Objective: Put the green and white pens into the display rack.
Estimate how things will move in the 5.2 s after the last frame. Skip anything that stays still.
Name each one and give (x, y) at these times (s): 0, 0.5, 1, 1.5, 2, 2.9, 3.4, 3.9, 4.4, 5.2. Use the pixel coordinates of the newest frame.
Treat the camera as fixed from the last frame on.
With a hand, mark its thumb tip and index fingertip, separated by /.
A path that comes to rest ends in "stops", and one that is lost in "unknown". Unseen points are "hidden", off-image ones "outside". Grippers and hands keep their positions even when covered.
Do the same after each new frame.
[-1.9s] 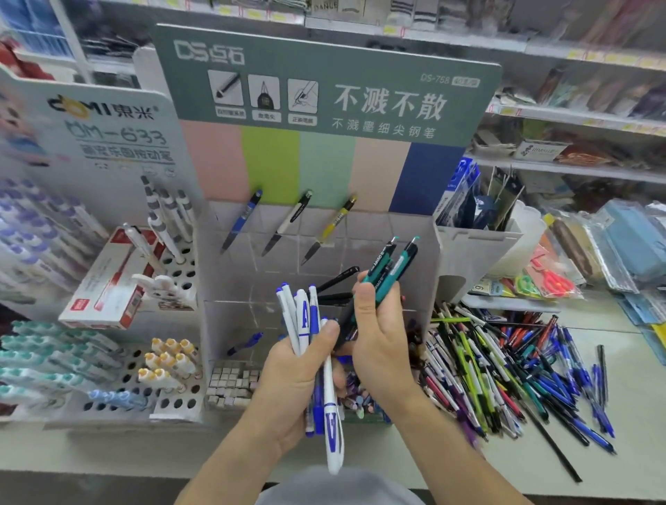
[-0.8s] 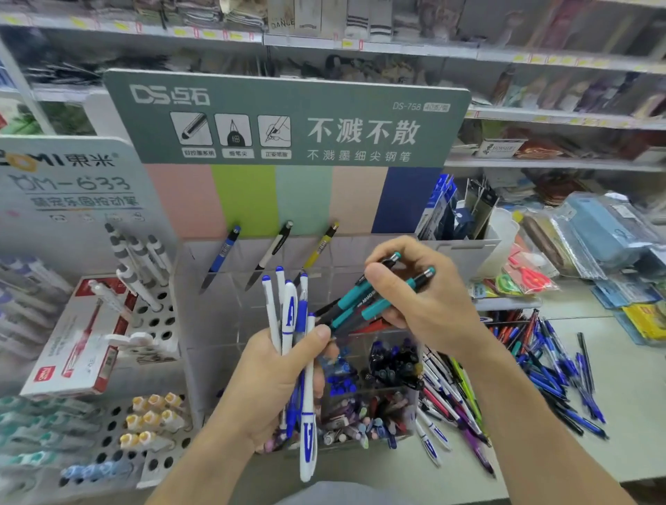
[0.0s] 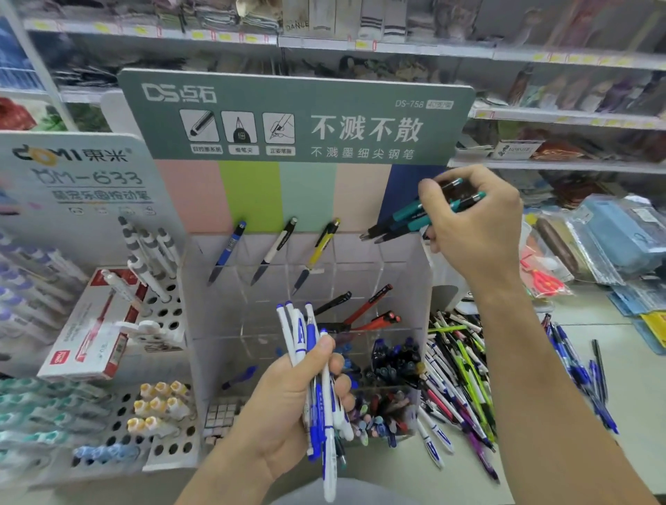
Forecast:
bunch of teal and black pens: (418, 212) (367, 257) stops
bunch of white and blue pens: (304, 364) (314, 388) (334, 431) (337, 436) (343, 445) (390, 393) (337, 434) (364, 413) (352, 350) (250, 393)
white and blue pen: hidden hidden hidden hidden hidden (291, 435) (299, 434) (293, 433) (275, 432) (229, 423)
blue pen: (314, 390) (324, 412) (329, 465) (323, 475) (324, 498) (303, 450) (310, 434) (306, 436) (287, 423) hidden
teal and black pen: hidden hidden hidden hidden hidden (302, 369) (312, 368) (304, 373) (257, 370) (204, 374)
left hand: (338, 340)/(342, 357) (349, 361)/(356, 366) (369, 418)/(385, 413) (361, 418)/(383, 427) (376, 447)/(393, 444) (328, 391)/(343, 407) (329, 392)/(350, 398) (322, 395)/(343, 394) (301, 375)/(315, 382) (267, 361)/(258, 379)
right hand: (424, 178)/(433, 183) (370, 224)/(395, 210) (345, 352)/(330, 346) (351, 374)/(350, 363) (339, 374)/(334, 381) (404, 335)/(399, 343) (335, 373)/(336, 381) (372, 355)/(372, 364) (396, 347)/(389, 340) (285, 430)/(285, 411)

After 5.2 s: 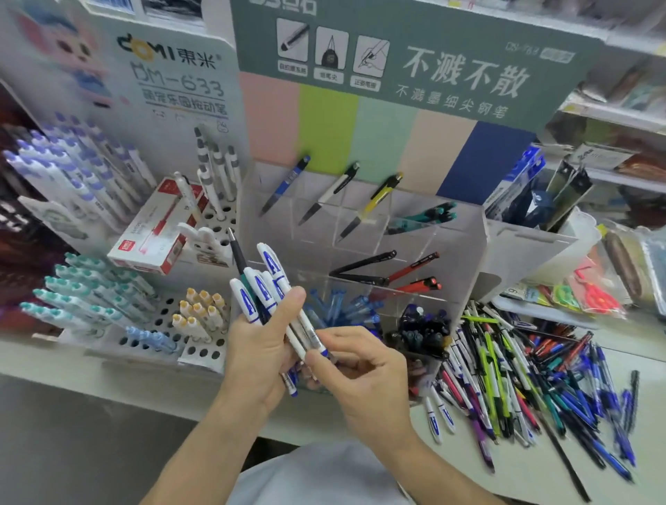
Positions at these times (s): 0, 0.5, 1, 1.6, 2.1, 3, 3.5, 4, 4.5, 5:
bunch of white and blue pens: (289, 309) (302, 374) (329, 367) (279, 247) stops
white and blue pen: (262, 335) (271, 361) (268, 377) (220, 380) (227, 376) (262, 379) (304, 221) (264, 243) hidden hidden
blue pen: hidden hidden hidden (237, 385) (240, 379) (265, 394) (251, 349) (246, 326) (316, 279) (256, 309)
teal and black pen: (248, 286) (301, 307) (291, 323) (223, 312) (236, 310) (285, 318) (247, 300) (225, 305) (229, 308) (211, 347)
left hand: (305, 291)/(294, 304) (332, 367)/(323, 368) (304, 329)/(326, 364) (231, 315)/(270, 346) (246, 315)/(280, 346) (312, 325)/(296, 357) (251, 310)/(282, 306) (241, 303)/(250, 279) (230, 311)/(250, 299) (213, 348)/(212, 339)
right hand: (309, 357)/(313, 340) (273, 342)/(299, 324) (328, 320)/(331, 329) (284, 235)/(289, 234) (279, 252)/(294, 223) (284, 306)/(282, 309) (327, 208)/(334, 194) (269, 322)/(292, 299) (348, 300)/(348, 295) (267, 303)/(266, 294)

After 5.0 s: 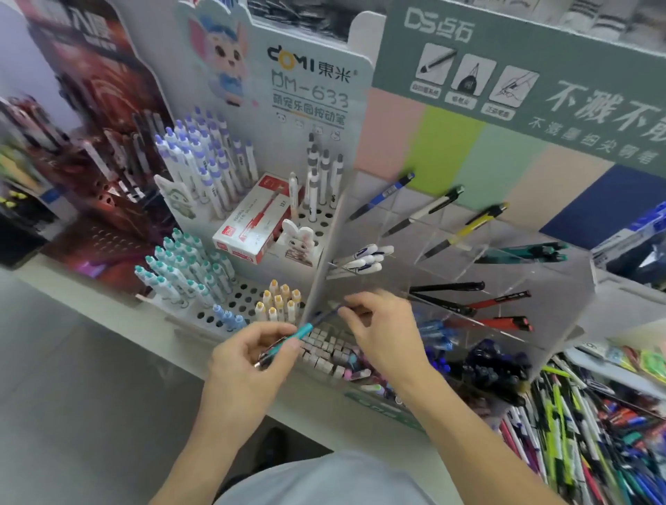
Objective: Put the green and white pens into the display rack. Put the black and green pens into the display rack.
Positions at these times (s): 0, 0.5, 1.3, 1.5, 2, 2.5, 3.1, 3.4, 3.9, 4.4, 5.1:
teal and black pen: (291, 339) (411, 307) (519, 241) (527, 228) (501, 227) stops
bunch of black and white pens: hidden hidden hidden hidden hidden hidden (581, 468) (567, 453) (554, 457) (553, 463) (573, 466)
lime green pens: hidden hidden hidden hidden hidden (622, 443) (622, 443) (616, 443) (606, 457) (605, 459) (633, 464)
left hand: (297, 342)/(298, 333) (445, 325)/(438, 312) (530, 249)/(549, 221) (541, 242)/(554, 203) (637, 454)/(646, 455) (582, 444)/(544, 405) (565, 422)/(512, 393) (555, 416)/(518, 411) (550, 423)/(503, 404) (553, 408)/(501, 410) (613, 450)/(525, 431)
right hand: (342, 308)/(342, 299) (403, 333)/(426, 299) (559, 251)/(596, 213) (563, 239)/(574, 209) (659, 453)/outside outside (586, 444)/(583, 419) (560, 436)/(566, 402) (553, 432)/(562, 416) (563, 426)/(557, 421) (579, 410)/(574, 436)

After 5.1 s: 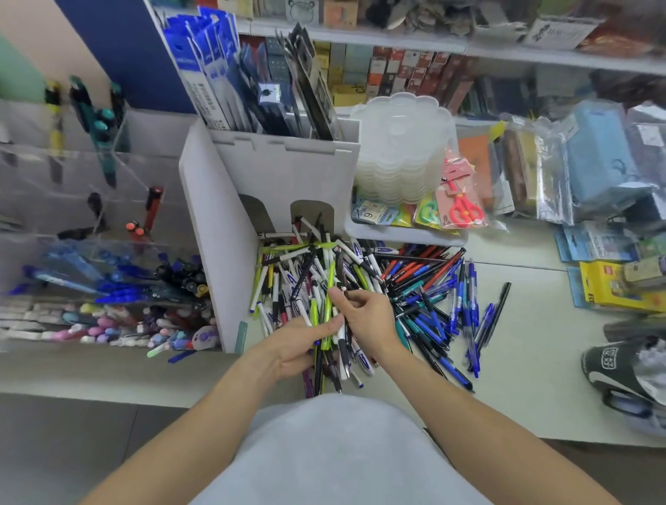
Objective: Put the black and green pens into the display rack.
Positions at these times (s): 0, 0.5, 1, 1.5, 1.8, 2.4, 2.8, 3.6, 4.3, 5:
long thin black pencil: hidden (367, 270) (380, 272) (373, 250) (326, 275) (326, 275) (326, 275) (326, 275) (326, 275) hidden
bunch of black and white pens: (331, 338) (349, 346) (359, 359) (356, 363) (353, 358) (370, 355) (367, 360) (370, 373) (366, 349) (380, 357)
pair of white and blue pens: hidden hidden hidden hidden hidden hidden hidden hidden (355, 319) (372, 314)
lime green pens: (323, 328) (350, 338) (363, 358) (359, 360) (353, 360) (376, 352) (373, 358) (382, 371) (379, 340) (388, 358)
left hand: (348, 314)/(318, 317) (368, 351)/(372, 347) (390, 354)/(389, 361) (380, 365)/(379, 367) (378, 373)/(375, 358) (395, 365)/(387, 358) (390, 367)/(386, 365) (399, 386)/(394, 384) (387, 361)/(375, 340) (408, 377)/(394, 355)
right hand: (329, 287)/(339, 310) (340, 300)/(346, 291) (349, 288)/(349, 289) (344, 284)/(352, 263) (343, 287)/(334, 290) (343, 301)/(347, 286) (352, 305)/(355, 288) (355, 314)/(351, 320) (362, 297)/(362, 283) (383, 274)/(382, 273)

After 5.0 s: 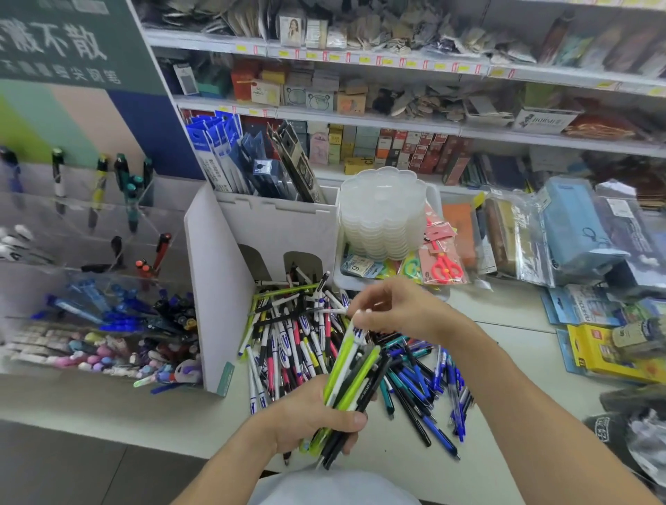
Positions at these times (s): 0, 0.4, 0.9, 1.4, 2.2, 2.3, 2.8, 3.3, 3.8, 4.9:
bunch of black and white pens: (349, 401) (349, 383) (168, 336) outside outside outside (52, 368) (26, 349) outside outside
pair of white and blue pens: (348, 359) (371, 280) (256, 290) (58, 184) (17, 230) stops
slim black pen: (359, 411) (357, 385) (187, 322) outside outside outside (88, 367) (90, 278) hidden hidden
slim black pen: hidden hidden hidden hidden hidden outside (92, 369) (76, 356) (29, 302) (79, 246)
lime green pens: (340, 390) (334, 377) (139, 342) outside outside outside (20, 374) outside outside outside
left hand: (371, 421)/(365, 401) (377, 391)/(368, 373) (204, 317)/(210, 319) outside outside outside (64, 376)/(104, 355) (39, 357)/(73, 336) outside/(26, 303) outside/(18, 279)
right hand: (353, 317)/(352, 317) (421, 270)/(414, 268) (291, 286)/(288, 278) (39, 177)/(30, 164) outside outside (87, 328)/(106, 291) (90, 274)/(117, 264) outside (65, 238)/(83, 226)

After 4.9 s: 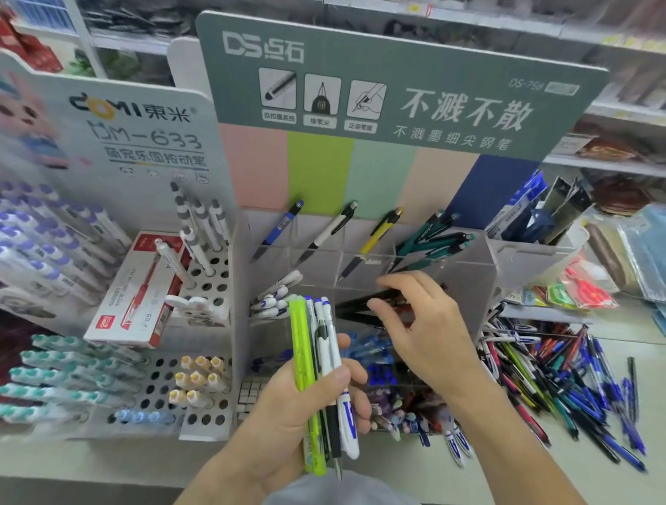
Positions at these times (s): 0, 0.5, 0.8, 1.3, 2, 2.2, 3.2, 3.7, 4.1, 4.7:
bunch of black and white pens: (332, 380) (355, 427) (350, 431) (340, 412) (304, 388) (297, 391) (250, 448) (237, 456) (253, 445) (288, 443)
lime green pens: (307, 383) (336, 422) (342, 425) (369, 414) (335, 356) (330, 376) (362, 378) (346, 362) (323, 373) (327, 379)
left hand: (353, 375)/(355, 344) (387, 424)/(386, 393) (384, 448)/(379, 402) (357, 404)/(383, 408) (351, 377)/(345, 343) (347, 389)/(339, 348) (300, 415)/(287, 447) (271, 414)/(268, 451) (275, 419)/(288, 401) (320, 427)/(331, 411)
right hand: (376, 296)/(379, 281) (331, 368)/(330, 332) (353, 369)/(360, 359) (408, 364)/(405, 350) (363, 408)/(386, 410) (353, 433)/(372, 422) (395, 351)/(394, 346) (352, 350)/(358, 344) (320, 374)/(323, 353) (341, 369)/(342, 351)

